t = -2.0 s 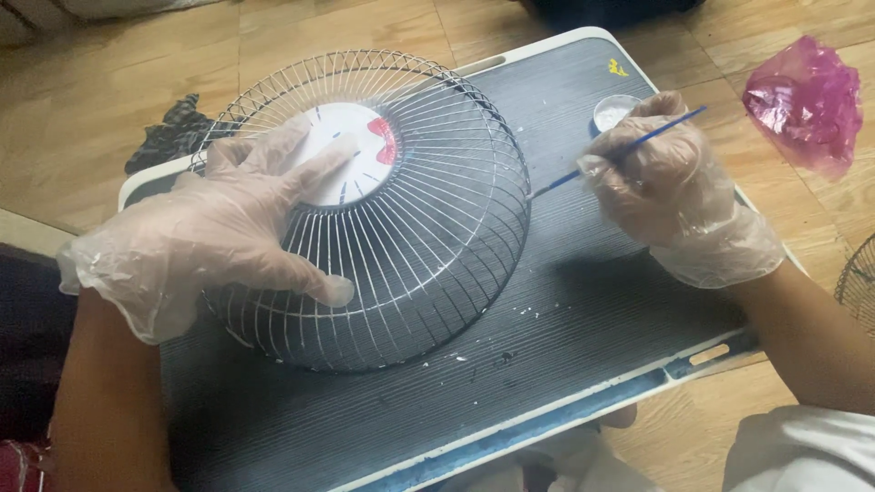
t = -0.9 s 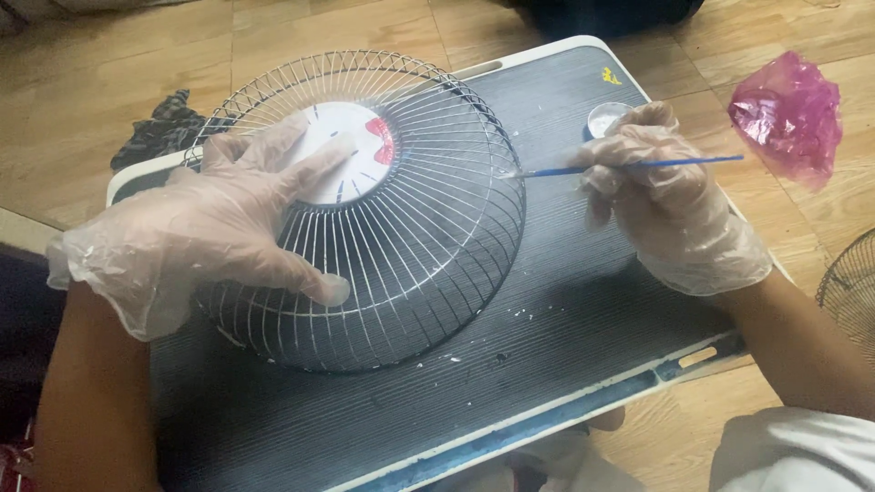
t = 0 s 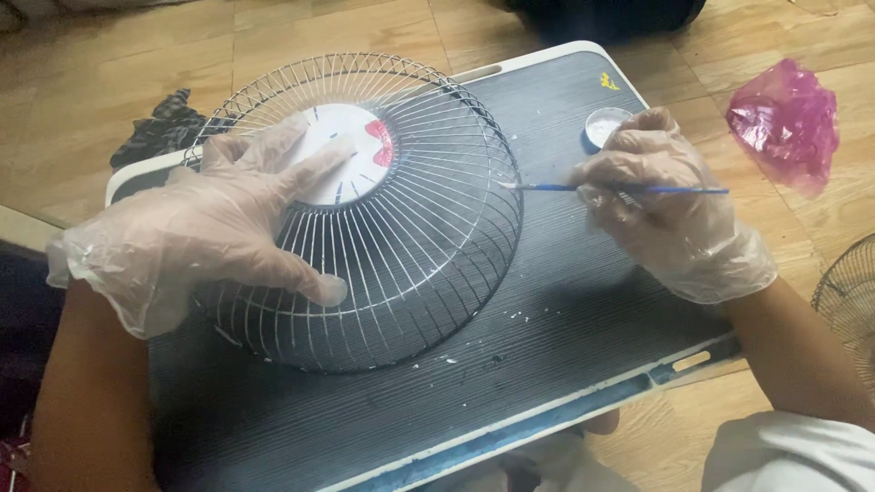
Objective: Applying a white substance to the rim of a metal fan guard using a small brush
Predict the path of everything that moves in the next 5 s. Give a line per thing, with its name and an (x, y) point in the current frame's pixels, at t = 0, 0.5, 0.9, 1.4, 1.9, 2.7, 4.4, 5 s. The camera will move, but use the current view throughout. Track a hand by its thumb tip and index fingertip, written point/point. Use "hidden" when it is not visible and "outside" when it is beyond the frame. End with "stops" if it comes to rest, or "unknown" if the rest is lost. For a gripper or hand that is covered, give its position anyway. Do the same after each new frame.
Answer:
small blue paintbrush: (617, 189) (643, 193) (661, 215) (607, 228) (661, 163) (626, 155) (638, 193) (616, 206)
left hand: (333, 289)/(338, 154) (340, 298)/(340, 147) (330, 317)/(352, 154) (134, 29)/outside (48, 61)/(31, 134) (387, 122)/(374, 63) (346, 60)/(363, 26) unknown
right hand: (584, 194)/(568, 184) (612, 182)/(604, 180) (651, 219)/(667, 167) (592, 227)/(584, 218) (637, 152)/(627, 154) (668, 164)/(646, 127) (601, 202)/(589, 216) (603, 207)/(589, 213)

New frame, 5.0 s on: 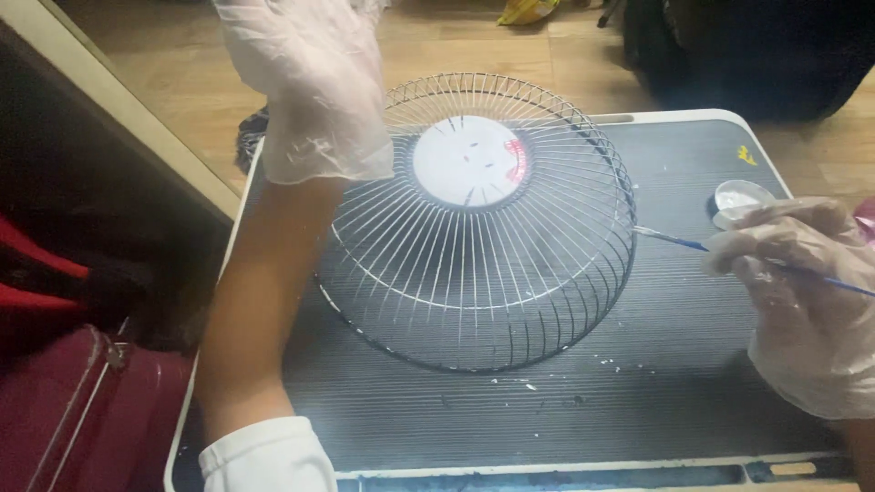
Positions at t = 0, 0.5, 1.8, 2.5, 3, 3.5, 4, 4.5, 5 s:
small blue paintbrush: (759, 261) (777, 256) (765, 268) (745, 291) (732, 298) (727, 294) (748, 272) (742, 258) (762, 238)
right hand: (741, 259)/(724, 262) (739, 245)/(715, 258) (728, 261)/(720, 238) (711, 287)/(699, 253) (700, 279)/(688, 260) (709, 265)/(690, 252) (712, 254)/(700, 255) (710, 259)/(685, 241) (728, 249)/(697, 242)

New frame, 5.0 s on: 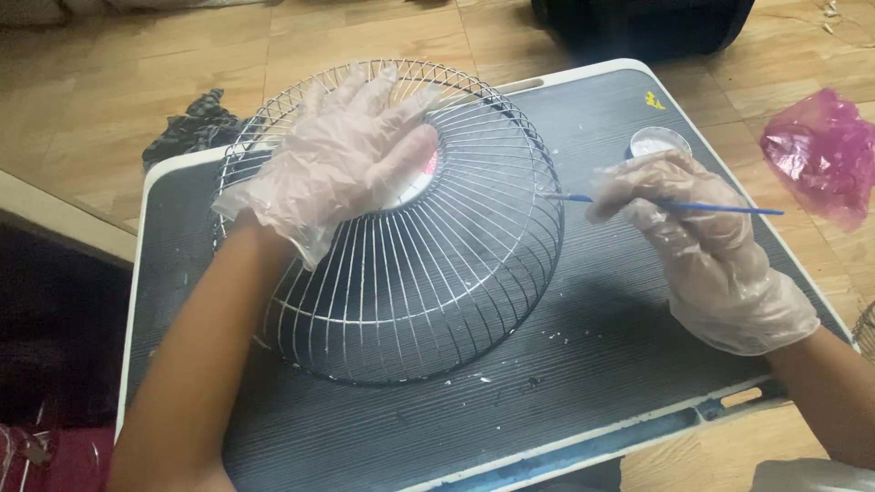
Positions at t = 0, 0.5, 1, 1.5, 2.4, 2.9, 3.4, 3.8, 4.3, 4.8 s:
small blue paintbrush: (662, 204) (676, 205) (704, 201) (693, 214) (681, 224) (664, 245) (687, 238) (675, 221) (674, 234) (696, 244)
right hand: (634, 219)/(606, 217) (639, 211)/(616, 220) (673, 196)/(645, 189) (653, 202)/(638, 193) (645, 216)/(629, 200) (639, 226)/(619, 209) (655, 247)/(641, 223) (640, 211)/(628, 214) (637, 239)/(632, 220) (661, 213)/(645, 217)

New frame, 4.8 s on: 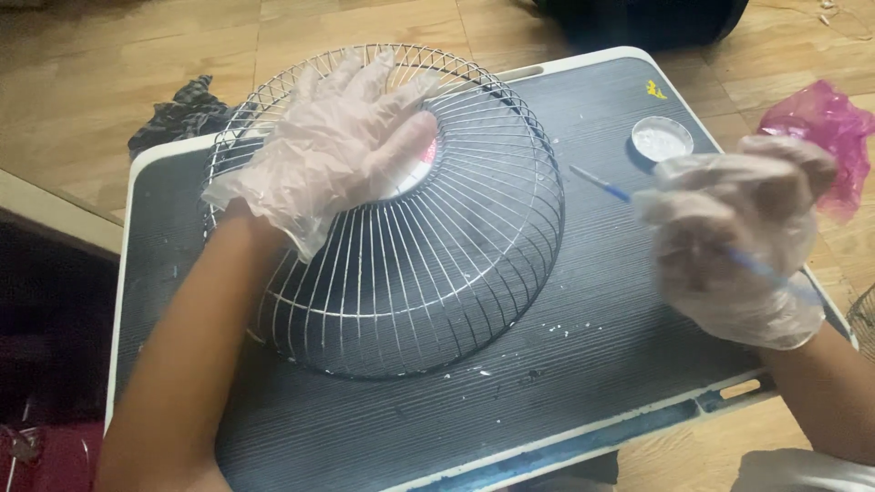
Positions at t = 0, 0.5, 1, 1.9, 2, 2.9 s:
small blue paintbrush: (697, 235) (684, 202) (679, 197) (656, 205) stops
right hand: (662, 204)/(647, 208) (648, 191)/(631, 201) (641, 200)/(666, 162) (629, 203)/(615, 197) stops

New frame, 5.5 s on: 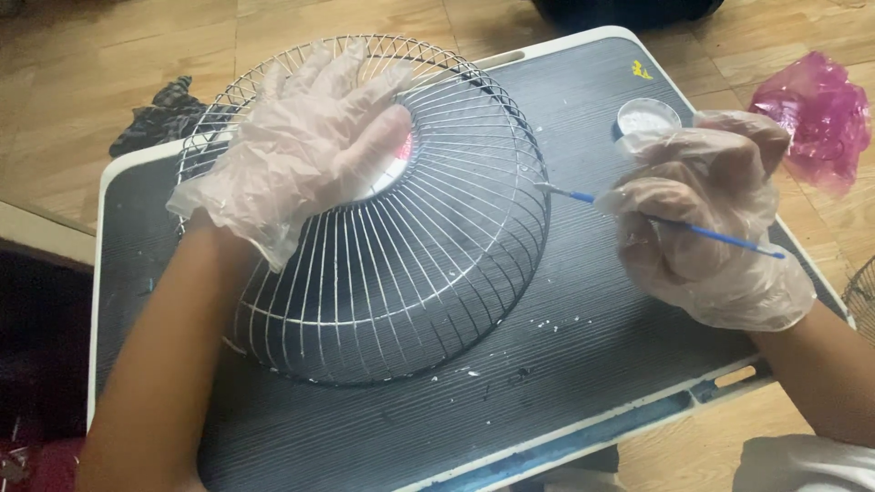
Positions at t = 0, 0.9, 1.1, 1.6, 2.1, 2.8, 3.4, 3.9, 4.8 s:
small blue paintbrush: (660, 220) (648, 268) (619, 258) (632, 264) (667, 218) (673, 196) (671, 194) (656, 214) (671, 209)
right hand: (626, 210)/(616, 193) (710, 169)/(726, 200) (686, 169)/(691, 190) (641, 222)/(637, 242) (669, 184)/(661, 189) (629, 193)/(619, 182) (627, 184)/(612, 195) (629, 211)/(609, 188) (637, 191)/(626, 197)

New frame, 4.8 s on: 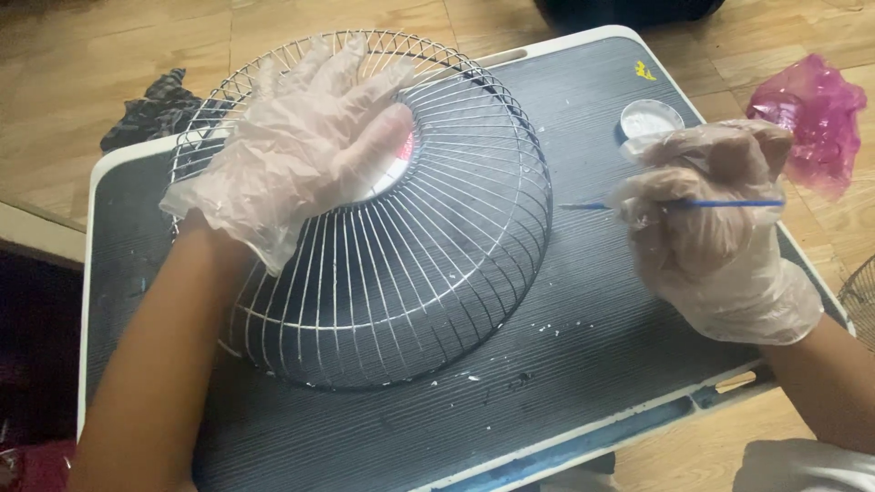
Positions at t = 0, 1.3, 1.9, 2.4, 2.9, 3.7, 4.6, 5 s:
small blue paintbrush: (671, 205) (692, 221) (662, 262) (639, 236) (641, 216) (644, 198) (662, 231) (669, 255)
right hand: (638, 187)/(626, 193) (649, 232)/(633, 200) (652, 220)/(662, 236) (614, 217)/(592, 202) (623, 198)/(612, 203) (591, 191)/(600, 188) (609, 207)/(619, 196) (633, 238)/(622, 215)

